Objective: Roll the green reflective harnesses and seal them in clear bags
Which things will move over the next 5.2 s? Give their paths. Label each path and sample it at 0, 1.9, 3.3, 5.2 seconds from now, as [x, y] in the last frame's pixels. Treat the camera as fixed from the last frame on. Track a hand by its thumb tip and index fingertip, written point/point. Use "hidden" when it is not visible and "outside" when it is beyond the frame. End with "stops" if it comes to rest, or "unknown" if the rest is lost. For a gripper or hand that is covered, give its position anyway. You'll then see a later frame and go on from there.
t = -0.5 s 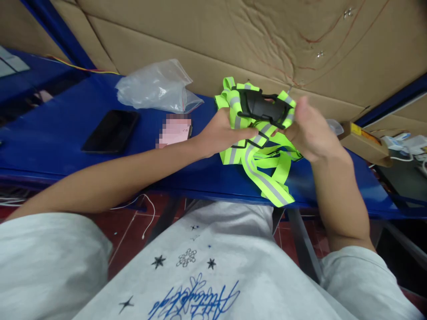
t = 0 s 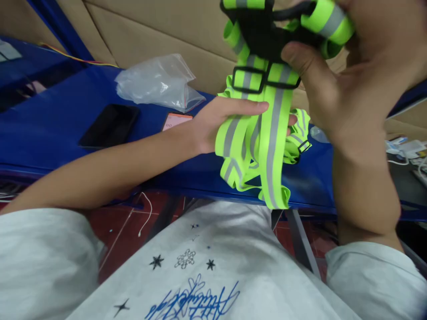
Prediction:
green reflective harness: [267, 98] [266, 181] [267, 144] [270, 147]
left hand: [273, 104]/[292, 110] [271, 202]/[274, 205] unknown

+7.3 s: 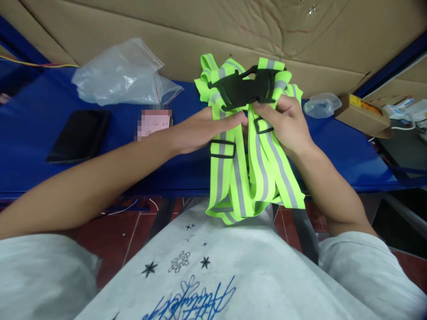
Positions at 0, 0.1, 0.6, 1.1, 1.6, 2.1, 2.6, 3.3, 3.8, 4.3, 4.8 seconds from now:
green reflective harness: [250, 133] [248, 138] [239, 143] [245, 143] [245, 140] [242, 132] [243, 133] [254, 116] [281, 86] [284, 89] [281, 83]
left hand: [253, 114]/[253, 124] [254, 123]/[251, 114] [253, 134]/[251, 111] [257, 127]/[262, 130] [247, 92]/[264, 110] [256, 140]/[258, 127] [260, 153]/[268, 137] [248, 167]/[276, 156] [241, 167]/[243, 160] [238, 181]/[240, 167] [251, 127]/[240, 117]
right hand: [250, 98]/[248, 110] [243, 106]/[243, 114] [240, 120]/[244, 107] [243, 106]/[235, 91] [266, 121]/[239, 105] [242, 130]/[238, 107] [240, 131]/[239, 110] [255, 110]/[253, 97] [260, 121]/[265, 66] [331, 50]/[347, 12] [300, 63]/[315, 36]

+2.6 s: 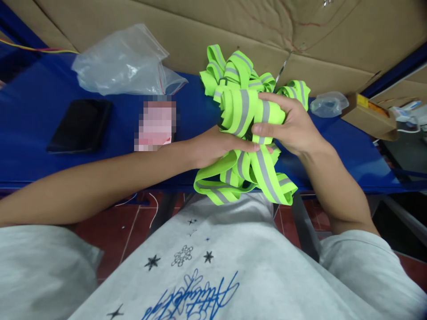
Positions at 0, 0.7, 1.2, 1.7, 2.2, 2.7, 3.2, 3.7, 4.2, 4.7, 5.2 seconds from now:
green reflective harness: [250, 129] [265, 112] [298, 80] [302, 83] [295, 78] [314, 68] [292, 66] [265, 89] [257, 128] [256, 126] [253, 121]
left hand: [268, 150]/[275, 134] [257, 164]/[284, 154] [249, 164]/[251, 157] [246, 178]/[248, 164] [259, 123]/[248, 112] [256, 147]/[255, 135] [263, 107]/[264, 35] [266, 133]/[267, 127] [266, 114]/[268, 118] [260, 144]/[265, 103] [267, 150]/[270, 139]
right hand: [248, 127]/[247, 105] [268, 105]/[265, 92] [274, 116]/[281, 58] [355, 43]/outside [318, 57]/[336, 27] [360, 33]/[397, 8] [282, 73]/[267, 45] [271, 100]/[271, 61] [261, 128]/[246, 102] [258, 121]/[247, 104] [252, 118]/[248, 96]

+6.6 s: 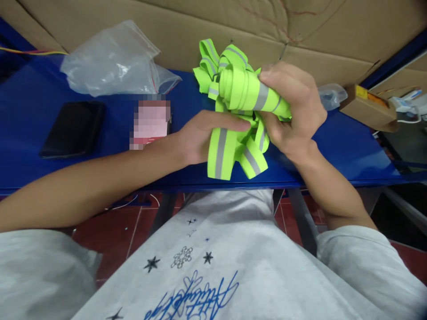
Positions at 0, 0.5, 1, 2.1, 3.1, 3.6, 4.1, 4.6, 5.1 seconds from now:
green reflective harness: [248, 100] [248, 95] [225, 91] [217, 96] [234, 117] [235, 97] [236, 108] [247, 89] [272, 78]
clear plastic zip bag: [113, 52] [113, 52] [113, 52] [113, 52] [113, 52] [113, 52] [113, 52] [113, 52] [134, 36]
left hand: [253, 124]/[258, 123] [262, 138]/[261, 127] [247, 100]/[247, 110] [244, 104]/[250, 104] [255, 137]/[256, 113] [260, 113]/[253, 86] [258, 141]/[261, 105] [256, 113]/[254, 38] [179, 72]/outside
right hand: [263, 111]/[251, 78] [261, 115]/[252, 75] [256, 127]/[228, 92] [210, 145]/[198, 89] [244, 125]/[224, 103] [254, 106]/[260, 48] [234, 125]/[235, 94] [251, 90]/[238, 84] [274, 68]/[262, 69]

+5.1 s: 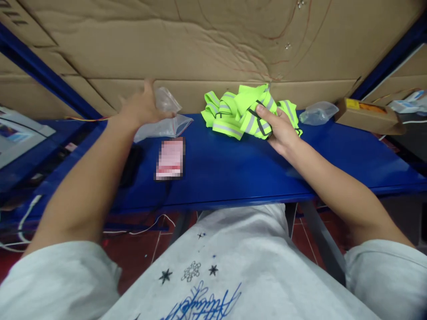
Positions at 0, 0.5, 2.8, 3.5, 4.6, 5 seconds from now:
green reflective harness: [257, 111] [255, 118] [244, 130] [228, 151] [225, 155] [216, 149]
clear plastic zip bag: [162, 103] [230, 117] [217, 129] [228, 147] [220, 150] [210, 145]
left hand: [190, 117]/[158, 77] [239, 135]/[234, 92] [248, 152]/[253, 103] unknown
right hand: [254, 107]/[250, 105] [250, 118]/[252, 109] [239, 144]/[243, 128] [243, 137]/[241, 138] [244, 127]/[254, 137] [239, 137]/[241, 128]

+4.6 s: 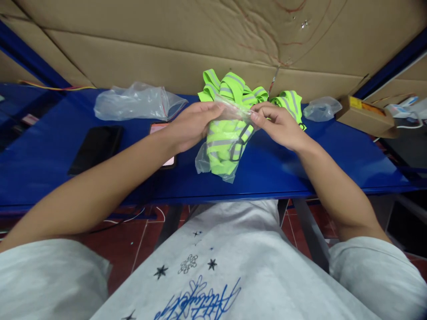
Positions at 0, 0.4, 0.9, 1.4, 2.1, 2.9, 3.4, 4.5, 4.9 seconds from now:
green reflective harness: [225, 146] [215, 139] [214, 138] [214, 141] [215, 144] [218, 148] [219, 151] [222, 162] [222, 163]
clear plastic zip bag: [224, 140] [215, 133] [214, 131] [214, 134] [216, 136] [218, 141] [219, 146] [222, 157] [222, 158]
left hand: [232, 103]/[242, 111] [223, 87]/[230, 101] [213, 75]/[224, 92] [225, 110]/[225, 94] [218, 90]/[224, 97] [223, 90]/[232, 103] [227, 96]/[236, 108] [237, 111]/[243, 120] [232, 113]/[232, 131]
right hand: [252, 115]/[258, 128] [245, 127]/[245, 117] [244, 127]/[250, 120] [243, 130]/[254, 130] [241, 126]/[255, 128] [238, 129]/[250, 129] [236, 127]/[246, 129] [235, 136]/[244, 137] [234, 135]/[244, 137]

